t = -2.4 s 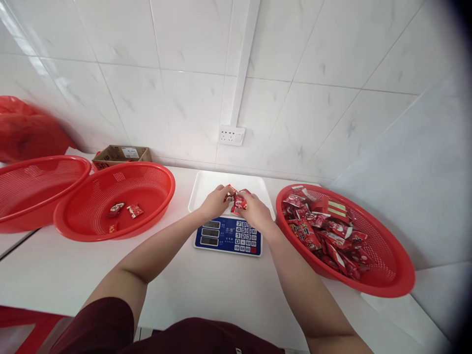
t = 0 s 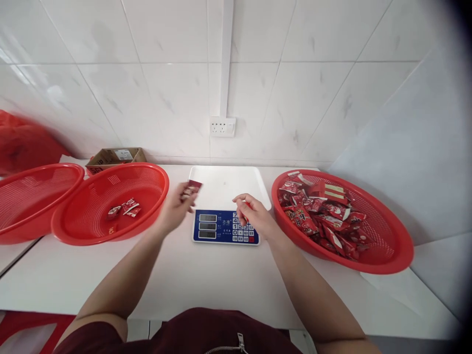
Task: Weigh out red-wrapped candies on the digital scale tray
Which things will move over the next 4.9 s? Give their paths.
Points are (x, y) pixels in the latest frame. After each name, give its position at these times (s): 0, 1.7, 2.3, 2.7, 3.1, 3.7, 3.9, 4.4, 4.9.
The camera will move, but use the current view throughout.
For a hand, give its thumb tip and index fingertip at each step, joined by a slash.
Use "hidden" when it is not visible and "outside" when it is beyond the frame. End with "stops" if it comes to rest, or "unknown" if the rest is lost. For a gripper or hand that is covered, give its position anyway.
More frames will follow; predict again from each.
small red candy: (242, 204) (229, 185) stops
large red snack packet: hidden hidden (347, 170) (254, 172) (217, 177) stops
dark red candy packet: (192, 190) hidden hidden (135, 211) stops
left hand: (196, 194)/(196, 187) (243, 263)/(247, 268) stops
right hand: (238, 199)/(235, 203) (329, 198)/(327, 181) (338, 172)/(335, 171) (267, 169)/(263, 162) (291, 204)/(284, 194) (303, 218)/(289, 205) (300, 222)/(286, 210) (348, 214)/(336, 207) (300, 220)/(291, 207)

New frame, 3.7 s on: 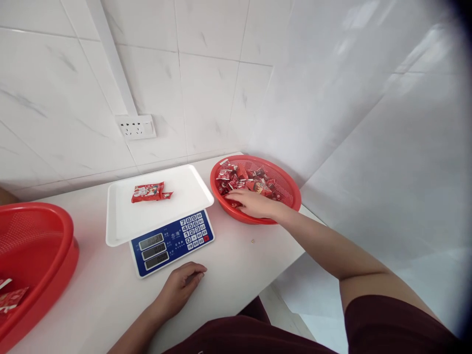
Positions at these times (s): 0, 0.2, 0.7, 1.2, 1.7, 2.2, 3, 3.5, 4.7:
orange-red candy with gold lettering: hidden hidden hidden hidden (240, 193) (247, 182) (146, 219) stops
right hand: (239, 203)/(227, 196) (239, 206)/(226, 201) (265, 187)/(258, 184) (238, 205)/(230, 196) (236, 198)/(233, 197) (243, 176)/(241, 177) (180, 175)/(181, 176) unknown

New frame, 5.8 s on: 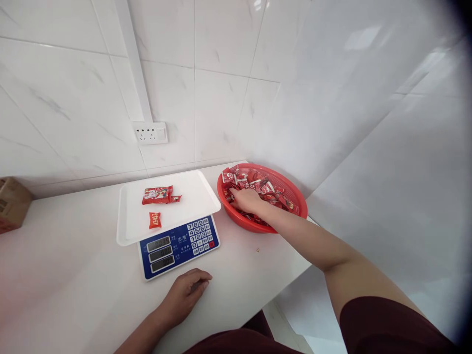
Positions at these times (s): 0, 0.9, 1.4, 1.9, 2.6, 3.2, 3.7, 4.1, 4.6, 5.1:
red packet with white label: hidden hidden (240, 193) (209, 180) (177, 213) stops
dark red candy packet: hidden hidden hidden hidden (217, 247) (198, 269) (156, 206) (156, 211) stops
white and red candy: hidden hidden (255, 200) (228, 192) (233, 255) (228, 278) (227, 282) (220, 283) (203, 275) (203, 277)
orange-red candy with gold lettering: hidden hidden hidden hidden (229, 238) (225, 259) (225, 263) (220, 260) (219, 264) (217, 268)
left hand: (208, 281)/(213, 282) (207, 282)/(214, 281) (207, 281)/(213, 282) (206, 285)/(214, 281) (206, 282)/(212, 270) (202, 270)/(204, 265) (169, 209)/(160, 194) (222, 292)/(223, 268) (207, 276)/(205, 275) (206, 276)/(208, 271)
right hand: (231, 203)/(231, 194) (233, 203)/(237, 200) (246, 194)/(244, 187) (213, 184)/(212, 175) (212, 241)/(209, 235) (211, 266)/(203, 256) (214, 266)/(205, 261) (208, 259)/(201, 254) (209, 261)/(197, 273) (205, 264)/(207, 283)

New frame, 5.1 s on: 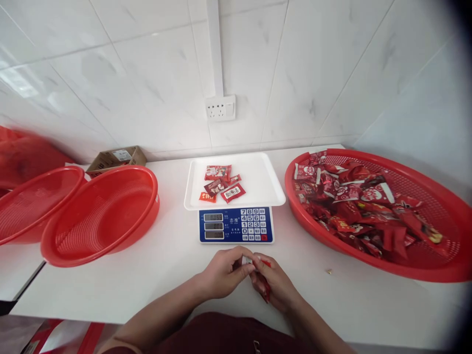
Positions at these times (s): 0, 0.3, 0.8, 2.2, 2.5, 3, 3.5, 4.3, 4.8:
white and red candy: (248, 261) (231, 190) (232, 184) stops
orange-red candy with gold lettering: (265, 263) (266, 263) hidden (276, 255) (357, 187) hidden hidden hidden (339, 181)
left hand: (252, 265)/(255, 260) (230, 196)/(230, 188) (256, 277)/(258, 272) (249, 262)/(247, 277) (255, 278)/(257, 285) (259, 284)/(261, 286) (260, 291)/(263, 289) (257, 296)/(264, 292) (257, 302)/(265, 293)
right hand: (253, 253)/(251, 271) (254, 252)/(242, 259) (254, 255)/(239, 254) (283, 252)/(279, 264) (363, 197)/(358, 196) (301, 201)/(302, 197) (297, 203)/(302, 191) (323, 187)/(321, 187) (331, 183)/(326, 172)

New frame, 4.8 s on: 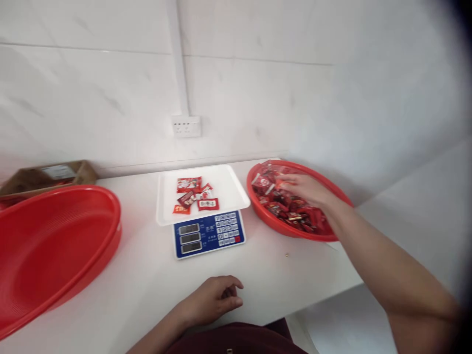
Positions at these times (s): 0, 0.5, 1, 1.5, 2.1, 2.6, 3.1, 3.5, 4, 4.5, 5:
small red candy: (206, 187) (206, 187) (206, 187) (206, 187) (206, 187) (206, 187) (206, 187) (206, 187) (206, 187) (206, 187) (160, 193)
orange-red candy with gold lettering: (181, 209) (181, 209) (181, 209) (181, 209) (172, 212) (134, 208) (46, 291) stops
red packet with white label: (208, 205) (208, 205) (208, 205) (208, 205) (208, 205) (208, 205) (208, 205) (209, 197) (149, 183) (13, 312) (13, 312)
dark red candy packet: (187, 199) (187, 199) (187, 199) (173, 191) (40, 279) stops
white and red candy: (204, 195) (204, 195) (204, 195) (204, 195) (204, 195) (204, 195) (204, 195) (204, 195) (204, 195) (199, 197) (168, 214)
orange-red candy with gold lettering: (281, 184) (232, 266) (219, 265) (223, 267) (220, 269) stops
left hand: (240, 303)/(244, 292) (229, 271)/(230, 272) (183, 220)/(186, 211) (170, 193)/(173, 189) (170, 214)/(167, 208) (134, 209)/(136, 203) (214, 210)/(211, 190) (212, 204)/(208, 192) (150, 188)/(150, 184) (201, 201)/(203, 195) (213, 193)/(212, 189)
right hand: (277, 186)/(273, 178) (231, 260)/(221, 254) (218, 264)/(209, 262) (222, 265)/(211, 262) (220, 268)/(210, 265) (219, 267)/(209, 264) (218, 267)/(209, 264) (217, 270)/(208, 266) (218, 269)/(209, 264) (216, 271)/(207, 266) (215, 273)/(207, 265)

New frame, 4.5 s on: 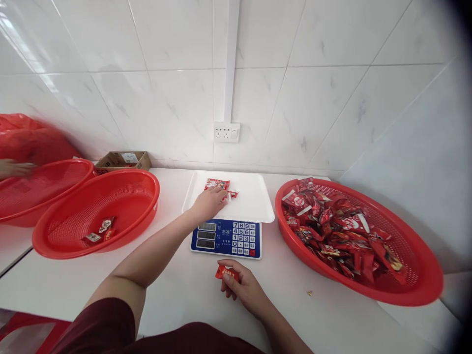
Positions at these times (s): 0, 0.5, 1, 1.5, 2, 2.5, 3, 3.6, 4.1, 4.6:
small red candy: (233, 195) (190, 189) (136, 181) hidden hidden hidden hidden hidden hidden hidden
large red snack packet: (217, 184) (217, 184) (217, 184) (218, 187) (188, 174) (130, 217) stops
white and red candy: (224, 198) (192, 206) (157, 215) (114, 227) (114, 227) hidden hidden hidden hidden hidden
orange-red candy with gold lettering: (226, 272) (226, 274) (227, 273) (225, 273) (228, 275) (292, 247) hidden hidden (251, 197) (238, 197)
dark red and silver candy: hidden hidden hidden hidden hidden hidden hidden hidden (248, 189) (215, 199)
left hand: (225, 202)/(228, 197) (238, 198)/(239, 193) (147, 182)/(143, 179) (219, 197)/(222, 184) (182, 179)/(189, 172) (181, 223)/(185, 203) (234, 237)/(239, 232) (217, 225)/(223, 221) (211, 252)/(222, 250) (198, 274)/(216, 270)
right hand: (222, 272)/(217, 265) (221, 272)/(216, 264) (223, 273)/(217, 264) (221, 272)/(217, 264) (220, 276)/(216, 264) (279, 249)/(279, 223) (301, 241)/(290, 226) (326, 216)/(324, 202) (248, 186)/(254, 181) (238, 183)/(240, 185)

